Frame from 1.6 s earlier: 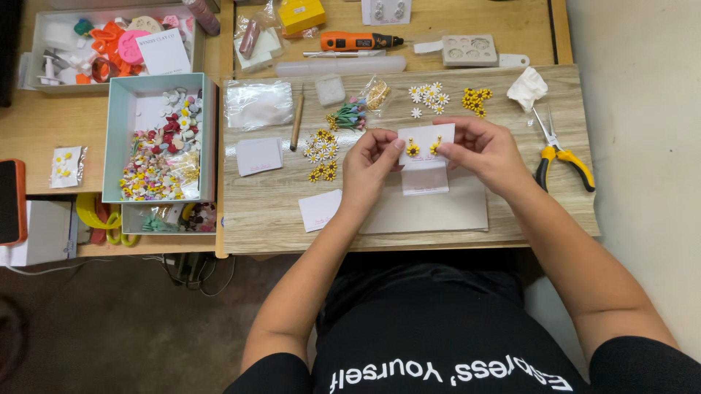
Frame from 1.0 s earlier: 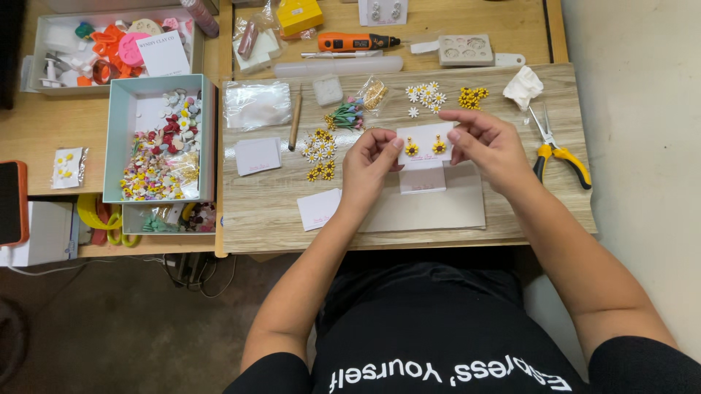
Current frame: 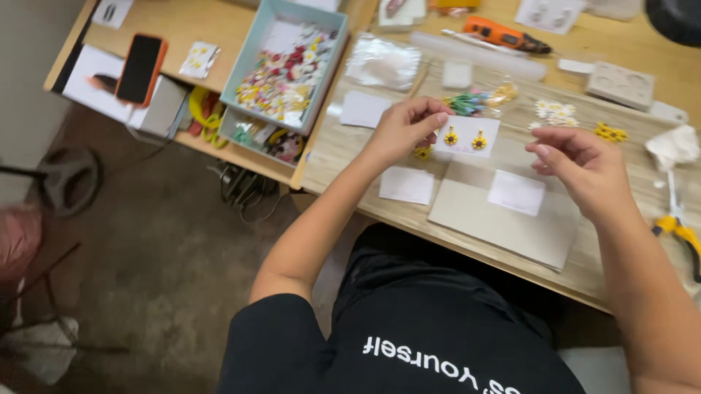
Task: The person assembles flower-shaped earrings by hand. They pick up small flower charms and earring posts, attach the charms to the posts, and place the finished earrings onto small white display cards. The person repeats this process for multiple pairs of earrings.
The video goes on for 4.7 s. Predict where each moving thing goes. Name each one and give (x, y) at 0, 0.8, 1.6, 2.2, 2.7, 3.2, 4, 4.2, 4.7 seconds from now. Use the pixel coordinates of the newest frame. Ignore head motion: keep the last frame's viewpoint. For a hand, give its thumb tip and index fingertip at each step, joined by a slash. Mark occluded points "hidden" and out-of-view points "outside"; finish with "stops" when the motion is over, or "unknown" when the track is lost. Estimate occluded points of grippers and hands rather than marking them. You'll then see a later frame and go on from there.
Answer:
white card with sunflower earrings: (466, 136) (370, 151) (368, 152) (354, 149) stops
white display card with pink lettering: (516, 192) hidden hidden (516, 192) (517, 194) (522, 195) (527, 186) (530, 188) (453, 116)
left hand: (445, 118)/(449, 117) (345, 131)/(347, 129) (361, 136)/(364, 129) (487, 193)/(497, 165) (498, 204)/(516, 172) (498, 203)/(521, 172) (518, 176)/(516, 172) (518, 175)/(518, 172) (435, 108)/(437, 102)
right hand: (538, 150)/(535, 133) (382, 141)/(383, 139) (414, 137)/(412, 132) (529, 193)/(534, 174) (528, 208)/(540, 183) (531, 208)/(543, 181) (548, 191)/(547, 185) (546, 191)/(546, 186) (496, 140)/(493, 132)

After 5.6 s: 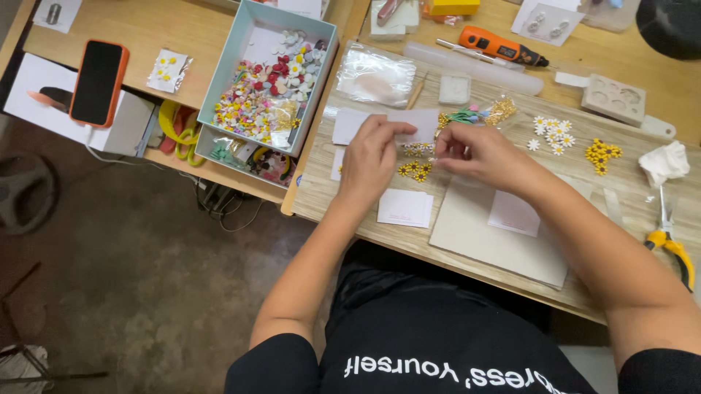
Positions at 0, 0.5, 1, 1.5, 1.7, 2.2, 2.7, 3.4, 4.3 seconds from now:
white display card with pink lettering: (412, 126) (509, 154) (543, 171) (543, 177) (544, 173) (547, 177) (541, 171) (539, 163) (538, 164)
white daisy earring: (432, 153) (513, 163) (547, 180) (548, 186) (548, 185) (550, 192) (543, 175) stops
left hand: (388, 137)/(412, 132) (511, 167)/(510, 158) (542, 189)/(543, 174) (540, 192)/(539, 182) (543, 193)/(543, 177) (546, 186)/(541, 182) (534, 176)/(532, 172) stops
right hand: (439, 164)/(439, 152) (520, 164)/(534, 148) (556, 179)/(568, 167) (555, 184)/(567, 173) (557, 183)/(569, 172) (554, 190)/(566, 173) (569, 173)/(567, 166) (549, 184)/(548, 182) (552, 179)/(552, 178)

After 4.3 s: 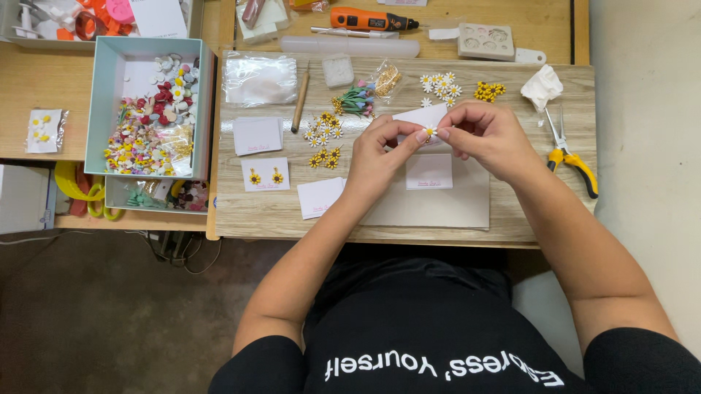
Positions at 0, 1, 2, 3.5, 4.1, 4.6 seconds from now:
white display card with pink lettering: (422, 123) (423, 128) (423, 129) (435, 124) (434, 133) (435, 137)
white daisy earring: (429, 131) (428, 134) (433, 135) (426, 132) (427, 142) (421, 145)
left hand: (424, 134)/(421, 130) (423, 135)/(421, 133) (428, 148)/(423, 139) (416, 140)/(422, 115) (418, 146)/(428, 119) (411, 142)/(420, 118)
right hand: (443, 133)/(442, 132) (448, 119)/(455, 138) (440, 137)/(441, 133) (429, 135)/(435, 129) (433, 132)/(437, 129) (454, 121)/(454, 96)

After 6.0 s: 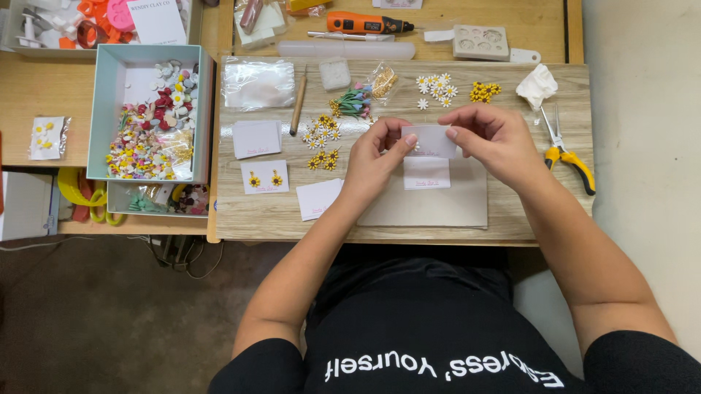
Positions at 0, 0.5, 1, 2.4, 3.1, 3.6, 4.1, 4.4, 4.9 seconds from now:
white display card with pink lettering: (428, 141) (414, 140) (347, 121) (340, 126) (342, 128) stops
white daisy earring: (416, 147) (401, 145) (336, 128) hidden hidden hidden hidden hidden hidden
left hand: (414, 137)/(410, 128) (398, 136)/(394, 130) (330, 122)/(328, 115) (322, 126)/(321, 121) (324, 127)/(322, 121) (323, 129)/(322, 123) (324, 129)/(323, 124) stops
right hand: (448, 132)/(443, 121) (438, 100)/(435, 93) (336, 68)/(341, 68) (334, 72)/(341, 69) (334, 70)/(342, 68) (334, 76)/(340, 68) (338, 76)/(339, 70) (341, 78)/(342, 73) (344, 65)/(340, 63)

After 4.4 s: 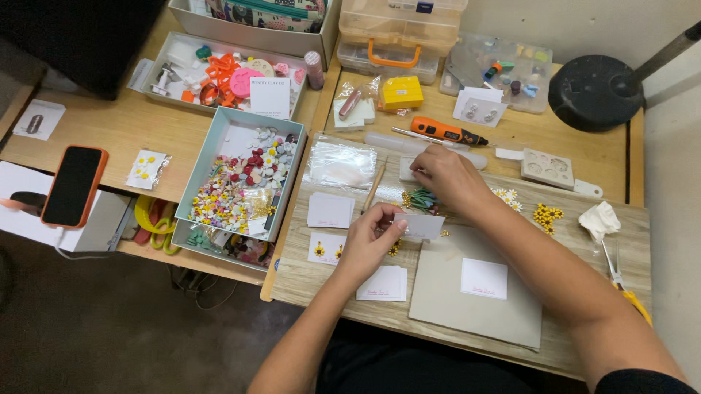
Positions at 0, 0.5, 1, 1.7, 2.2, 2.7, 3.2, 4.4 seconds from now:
white display card with pink lettering: (418, 225) (422, 228) (491, 278) (520, 304) (529, 312) (533, 326) (531, 328) (501, 274)
white daisy earring: hidden hidden (473, 276) (502, 297) hidden hidden hidden (484, 276)
left hand: (402, 222)/(400, 216) (405, 223)/(405, 219) (474, 265)/(474, 256) (505, 290)/(504, 283) (514, 305)/(511, 294) (520, 323)/(520, 314) (519, 324)/(519, 316) (483, 266)/(478, 255)
right hand: (417, 174)/(419, 170) (429, 169)/(425, 167) (482, 253)/(482, 244) (514, 273)/(518, 271) (518, 287)/(518, 284) (519, 304)/(515, 300) (516, 306)/(513, 302) (519, 272)/(510, 256)

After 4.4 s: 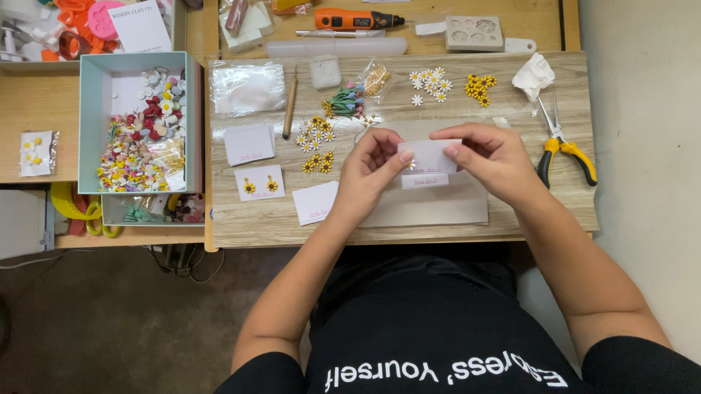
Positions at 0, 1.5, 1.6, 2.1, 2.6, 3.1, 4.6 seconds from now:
white display card with pink lettering: (428, 156) (425, 157) (425, 157) (427, 153) (430, 149) (428, 152) (402, 147)
white daisy earring: (412, 164) (412, 163) (412, 162) (412, 158) (415, 154) (414, 154) (386, 153)
left hand: (407, 153)/(401, 143) (413, 151)/(410, 143) (413, 150)/(411, 143) (405, 141)/(411, 131) (394, 135)/(409, 132) (420, 156)/(416, 133) (398, 147)/(397, 134)
right hand: (445, 149)/(436, 136) (442, 144)/(436, 136) (441, 145)/(436, 136) (444, 141)/(438, 130) (446, 137)/(442, 123) (444, 139)/(440, 125) (442, 141)/(437, 128)

